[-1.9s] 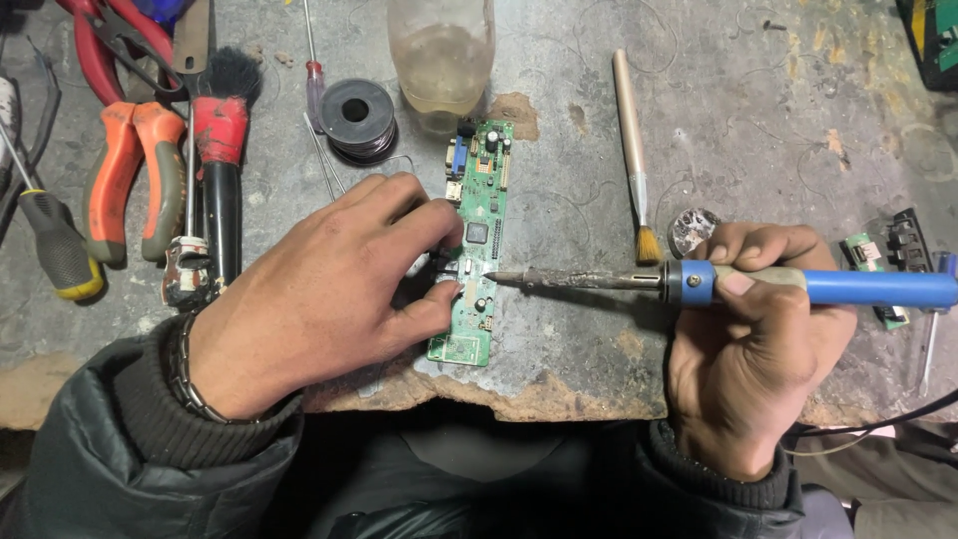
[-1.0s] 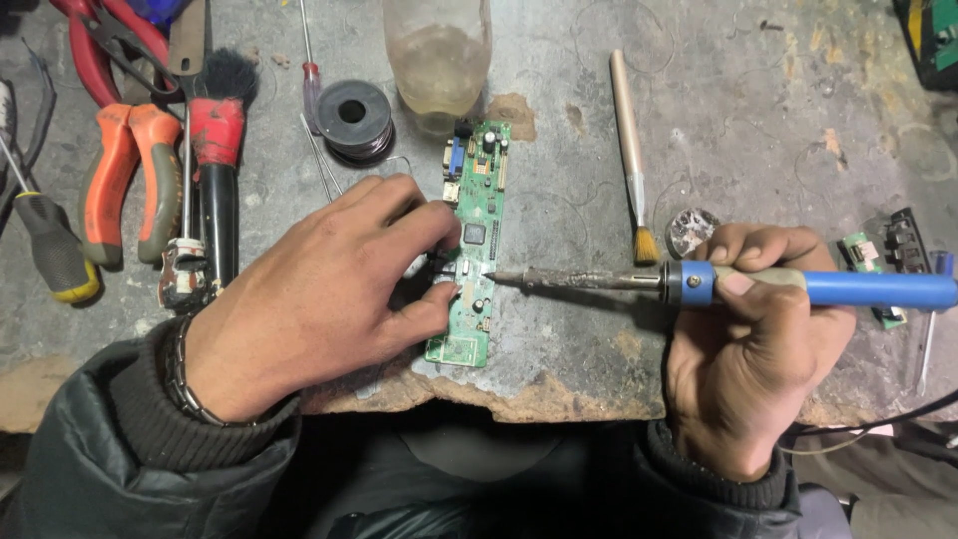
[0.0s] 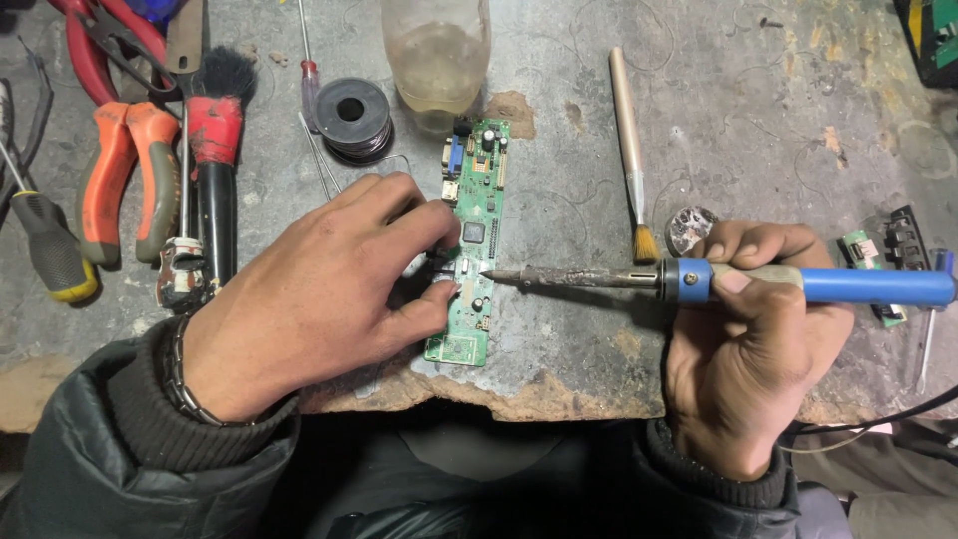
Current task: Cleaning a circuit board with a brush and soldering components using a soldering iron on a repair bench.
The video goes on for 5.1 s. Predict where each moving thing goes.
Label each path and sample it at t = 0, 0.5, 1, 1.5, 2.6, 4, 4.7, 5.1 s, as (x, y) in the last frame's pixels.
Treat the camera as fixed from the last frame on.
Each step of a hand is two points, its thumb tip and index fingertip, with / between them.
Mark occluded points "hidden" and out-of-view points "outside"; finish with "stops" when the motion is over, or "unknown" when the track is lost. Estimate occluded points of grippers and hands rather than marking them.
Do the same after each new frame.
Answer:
blue-handled soldering iron: (707, 281) (708, 281) (711, 281) (711, 283) (709, 284) (706, 279) (743, 285) outside
long green circuit board: (469, 243) (470, 241) (470, 241) (470, 242) (469, 242) (471, 242) (474, 244) (488, 250)
left hand: (450, 286)/(444, 246) (450, 286)/(444, 245) (450, 286)/(444, 245) (450, 286)/(444, 245) (450, 286)/(444, 245) (449, 286)/(441, 245) (456, 290)/(443, 246) (461, 292)/(467, 250)
right hand: (729, 282)/(755, 271) (730, 281)/(757, 275) (732, 282)/(760, 276) (730, 286)/(762, 277) (731, 284)/(760, 276) (729, 281)/(758, 275) (761, 289)/(796, 288) outside

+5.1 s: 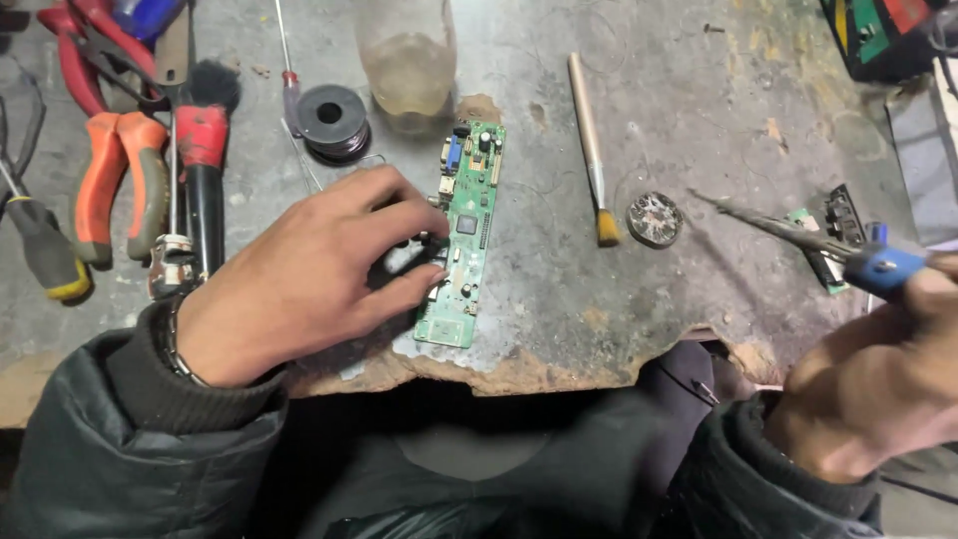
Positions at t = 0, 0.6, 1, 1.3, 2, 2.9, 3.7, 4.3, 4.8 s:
blue-handled soldering iron: (895, 274) (819, 248) (684, 252) (672, 252) (669, 250) (671, 250) (663, 247) (668, 251) (671, 246)
left hand: (439, 273)/(443, 235) (441, 278)/(429, 237) (425, 248)/(419, 202) (449, 289)/(447, 198) (448, 290)/(447, 205) (448, 292)/(446, 202) (450, 292)/(450, 200) (450, 324)/(452, 197) (450, 325)/(450, 200)
right hand: (925, 280)/(933, 278) (857, 255)/(871, 250) (705, 252)/(728, 244) (693, 248)/(715, 244) (692, 243)/(714, 242) (690, 244)/(715, 242) (684, 243)/(705, 239) (690, 246)/(711, 241) (690, 240)/(715, 236)

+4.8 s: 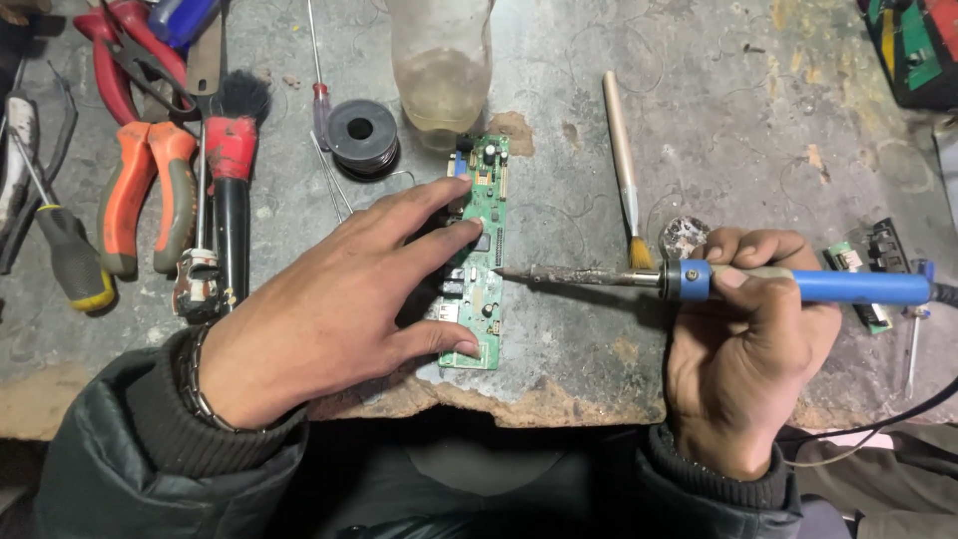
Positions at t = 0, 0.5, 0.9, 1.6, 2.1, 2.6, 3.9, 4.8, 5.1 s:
blue-handled soldering iron: (708, 281) (707, 280) (706, 284) (705, 284) (705, 285) (705, 282) (713, 286) (718, 257) (722, 272)
right hand: (729, 277)/(757, 274) (724, 278)/(750, 270) (729, 280)/(753, 277) (728, 278)/(755, 279) (728, 282)/(754, 278) (730, 279)/(757, 278) (740, 282)/(758, 283) (744, 254)/(764, 251) (747, 269)/(764, 264)

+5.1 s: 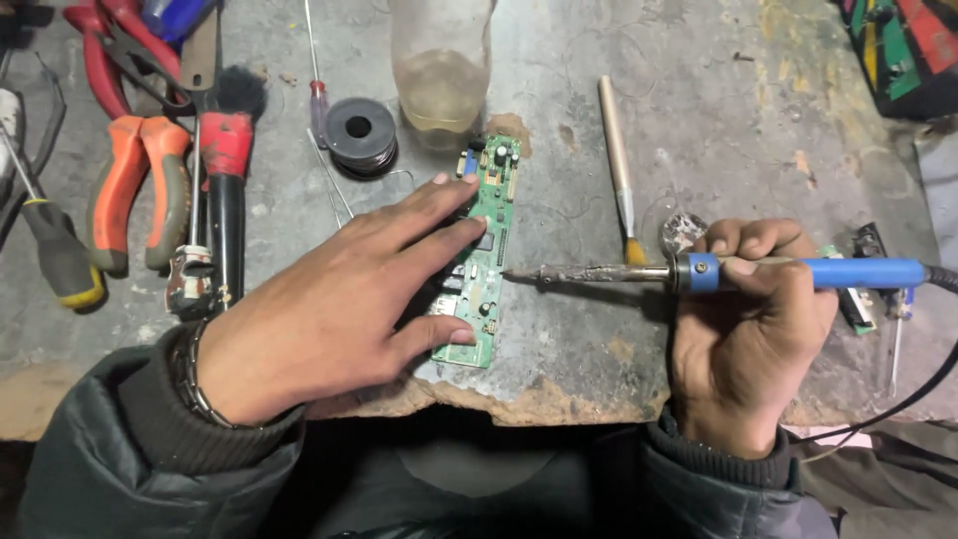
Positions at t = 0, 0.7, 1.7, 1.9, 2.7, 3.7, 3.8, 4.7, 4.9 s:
blue-handled soldering iron: (716, 273) (705, 271) stops
right hand: (740, 269)/(755, 265) (728, 266)/(745, 259) (722, 262)/(740, 256) (721, 261)/(741, 256) (726, 262)/(740, 260) (728, 266)/(745, 263) (729, 263)/(744, 259) (719, 267)/(737, 265) (719, 264)/(738, 259)

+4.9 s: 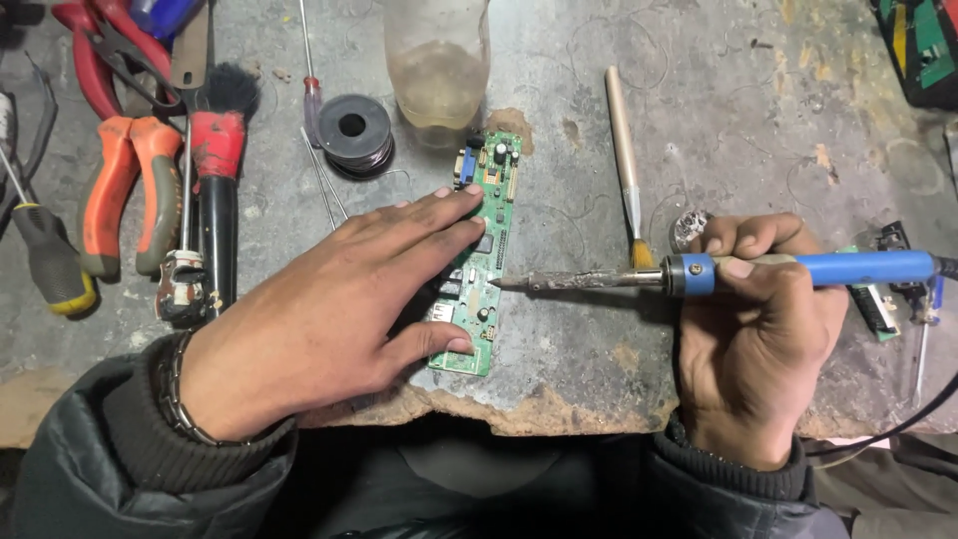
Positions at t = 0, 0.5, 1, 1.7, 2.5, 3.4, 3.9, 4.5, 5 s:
blue-handled soldering iron: (711, 274) (711, 275) (715, 273) (720, 272) (716, 278) (712, 275) (709, 277) (733, 273) (702, 252)
left hand: (470, 348)/(480, 223) (470, 348)/(480, 222) (468, 350)/(480, 222) (478, 346)/(488, 224) (470, 351)/(482, 229) (468, 351)/(480, 229) (468, 351)/(480, 230) (333, 186)/(278, 191) (478, 339)/(477, 234)
right hand: (732, 269)/(753, 264) (734, 273)/(754, 268) (739, 269)/(757, 263) (743, 269)/(761, 258) (741, 275)/(762, 272) (736, 271)/(757, 267) (733, 271)/(753, 267) (759, 273)/(781, 264) (726, 250)/(746, 241)

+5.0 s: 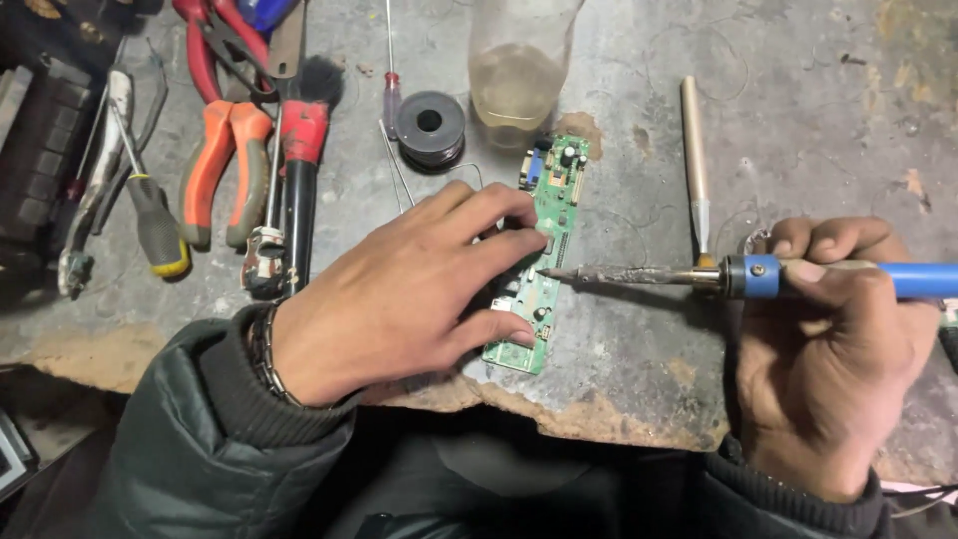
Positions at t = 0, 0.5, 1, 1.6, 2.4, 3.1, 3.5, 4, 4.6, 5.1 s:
blue-handled soldering iron: (774, 277) (782, 292) (790, 290) (789, 292) (838, 280) (780, 276) outside outside (825, 313) (793, 328)
long green circuit board: (536, 253) (539, 251) (540, 251) (536, 251) (537, 245) (531, 249) (537, 252) (542, 256) (560, 245) (561, 246)
left hand: (532, 343)/(540, 239) (534, 349)/(539, 240) (531, 344)/(536, 242) (529, 348)/(536, 236) (529, 344)/(538, 230) (525, 339)/(536, 225) (523, 340)/(541, 229) (529, 346)/(547, 237) (548, 347)/(564, 202) (549, 345)/(561, 191)
right hand: (801, 277)/(825, 269) (818, 287)/(838, 290) (822, 292)/(844, 289) (824, 290)/(845, 300) (885, 291)/(897, 285) (786, 295)/(828, 288) outside outside (839, 316)/(861, 306) (807, 324)/(830, 319)

